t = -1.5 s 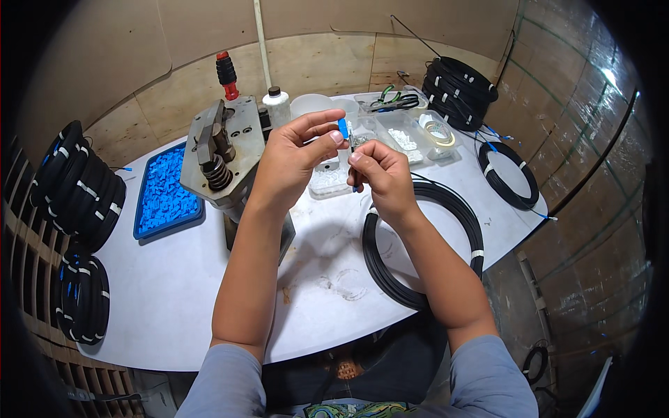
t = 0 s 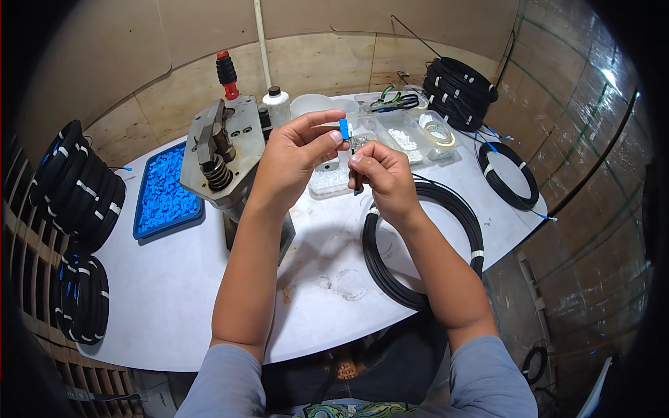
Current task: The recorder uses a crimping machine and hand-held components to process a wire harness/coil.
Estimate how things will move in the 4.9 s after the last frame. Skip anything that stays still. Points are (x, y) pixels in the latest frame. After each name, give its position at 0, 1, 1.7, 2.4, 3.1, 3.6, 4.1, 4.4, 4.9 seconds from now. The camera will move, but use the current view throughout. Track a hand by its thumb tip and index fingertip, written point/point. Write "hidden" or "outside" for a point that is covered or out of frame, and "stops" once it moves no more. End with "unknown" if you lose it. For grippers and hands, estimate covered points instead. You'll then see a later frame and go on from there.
right hand: (352, 155)/(352, 166) (349, 156)/(341, 160) stops

